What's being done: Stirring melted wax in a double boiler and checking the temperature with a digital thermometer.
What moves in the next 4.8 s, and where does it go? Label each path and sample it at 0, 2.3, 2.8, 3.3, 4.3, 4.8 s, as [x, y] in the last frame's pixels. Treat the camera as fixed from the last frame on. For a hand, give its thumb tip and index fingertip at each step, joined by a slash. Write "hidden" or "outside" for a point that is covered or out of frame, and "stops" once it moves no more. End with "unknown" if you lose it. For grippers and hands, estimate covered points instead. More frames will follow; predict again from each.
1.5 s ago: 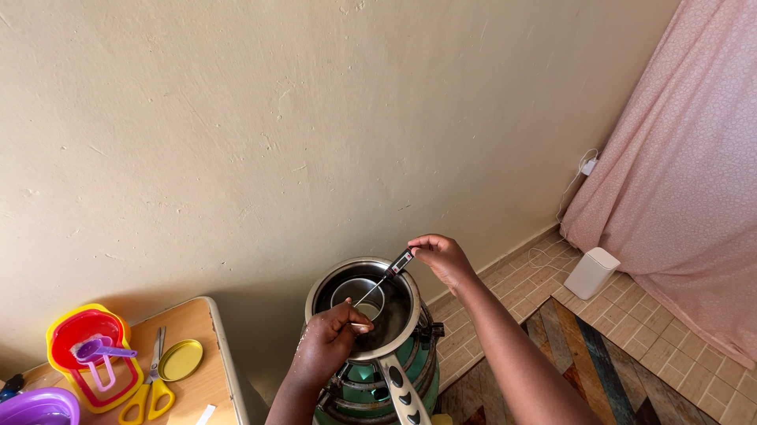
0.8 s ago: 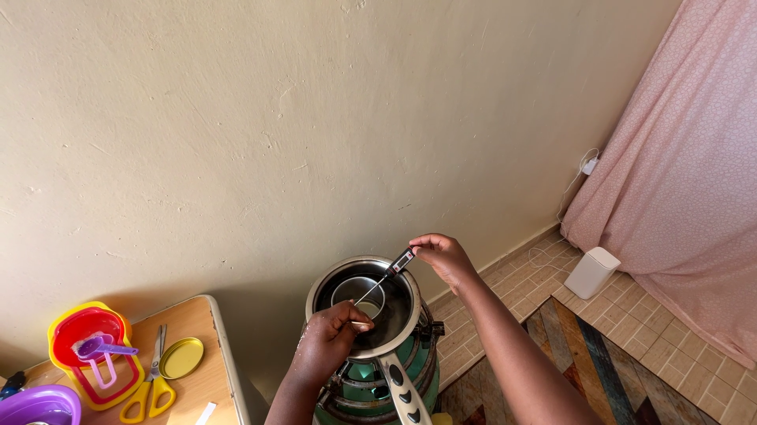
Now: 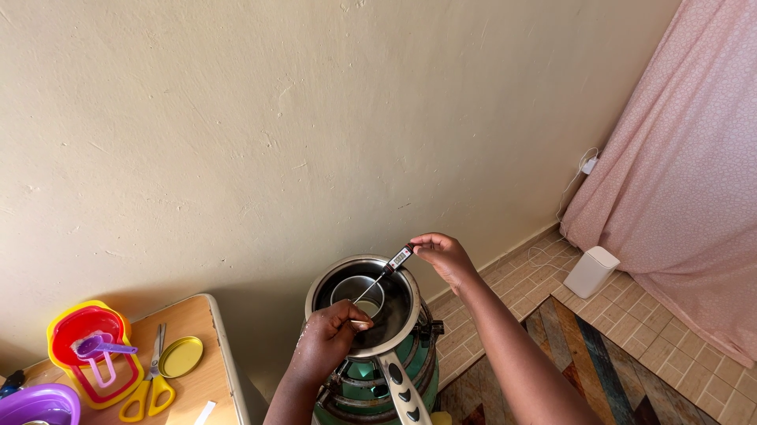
right hand: [416, 249]/[410, 242] [370, 392]/[421, 390] unknown

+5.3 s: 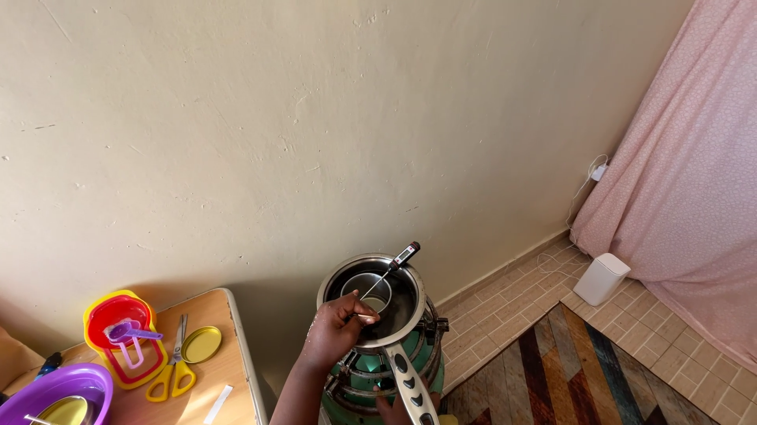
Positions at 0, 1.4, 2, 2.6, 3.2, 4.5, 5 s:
right hand: [376, 386]/[407, 368] [454, 235]/[446, 237] [418, 241]/[411, 239] [415, 239]/[411, 241] [422, 235]/[417, 239] [416, 243]/[416, 244] [423, 248]/[422, 253]

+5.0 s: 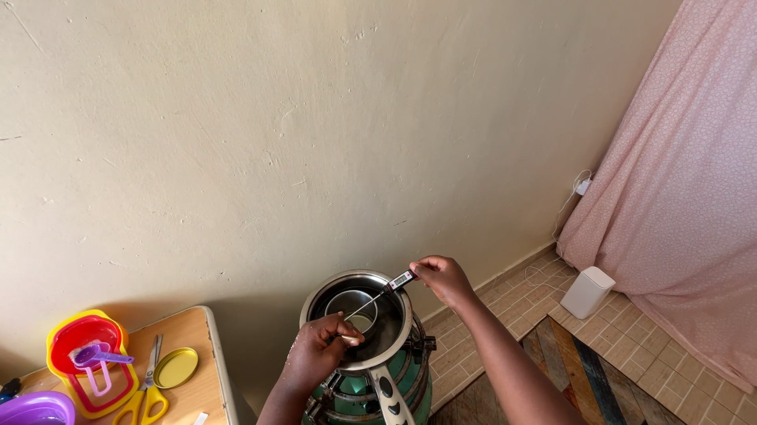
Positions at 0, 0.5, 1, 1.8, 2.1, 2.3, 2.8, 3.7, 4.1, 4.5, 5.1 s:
digital probe thermometer: [394, 284] [394, 285] [392, 285] [391, 285] [391, 284] [392, 285] [393, 296] [387, 306] stops
right hand: [411, 266]/[410, 270] [411, 267]/[408, 264] [412, 267]/[408, 264] [411, 266]/[408, 265] [412, 265]/[407, 265] [411, 265]/[408, 265] [413, 285]/[413, 277] [399, 291]/[401, 285] [406, 295]/[411, 286] [410, 304]/[407, 290] [412, 305]/[409, 290]

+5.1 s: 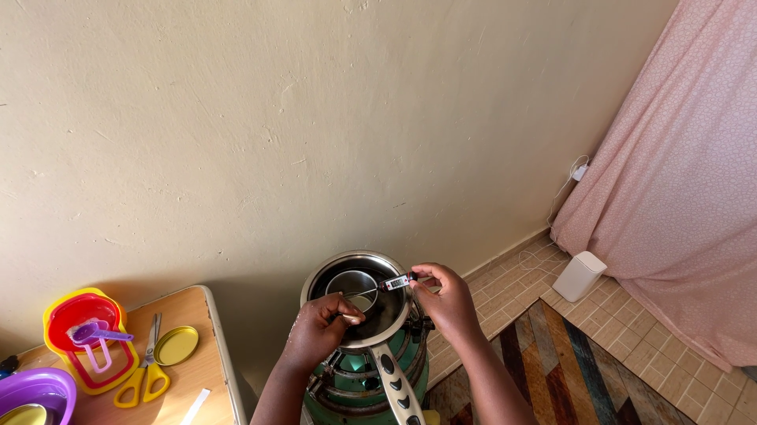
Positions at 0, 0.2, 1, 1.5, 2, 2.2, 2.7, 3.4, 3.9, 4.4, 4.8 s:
digital probe thermometer: [389, 284] [389, 284] [390, 288] [390, 288] [390, 288] [390, 288] [393, 292] [388, 269] [386, 268] [391, 289] [391, 289]
right hand: [413, 283]/[411, 269] [418, 290]/[419, 272] [448, 345]/[441, 341] unknown

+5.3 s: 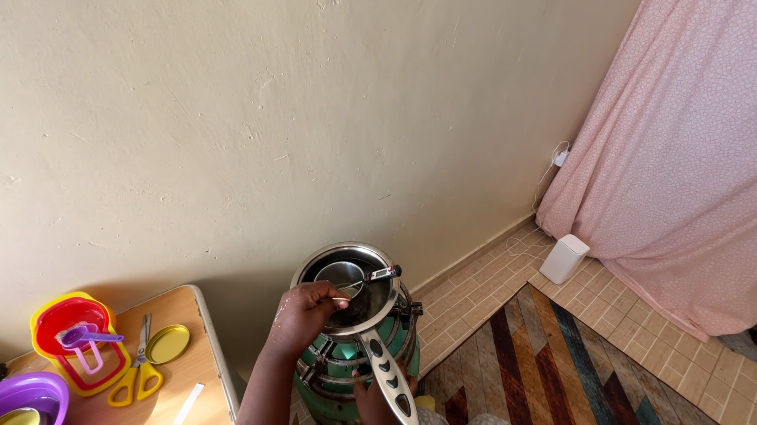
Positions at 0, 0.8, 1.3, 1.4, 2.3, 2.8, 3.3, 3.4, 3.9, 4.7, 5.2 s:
digital probe thermometer: [375, 275] [375, 275] [375, 275] [375, 275] [375, 275] [375, 275] [375, 275] [375, 275] [372, 278] [365, 248] [370, 244]
right hand: [356, 377]/[388, 356] [359, 373]/[382, 360] [360, 374]/[379, 366] [362, 374]/[379, 370] [368, 382]/[378, 367] [364, 383]/[383, 367] [430, 385]/[437, 371] [449, 367]/[460, 358] [376, 275]/[385, 272] [374, 232]/[375, 230] [381, 224]/[381, 219]

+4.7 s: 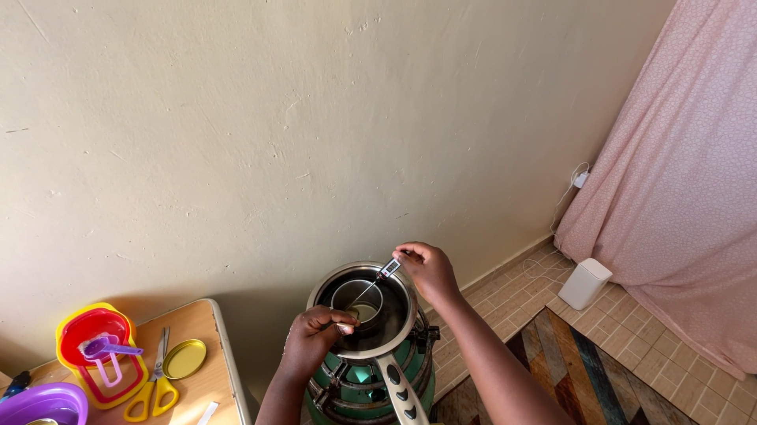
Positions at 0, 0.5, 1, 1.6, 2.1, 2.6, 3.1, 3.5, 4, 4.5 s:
right hand: [394, 254]/[394, 252] [401, 246]/[400, 241] [395, 244]/[397, 243] [391, 251]/[394, 251] [389, 248]/[389, 245] [383, 248]/[383, 237] stops

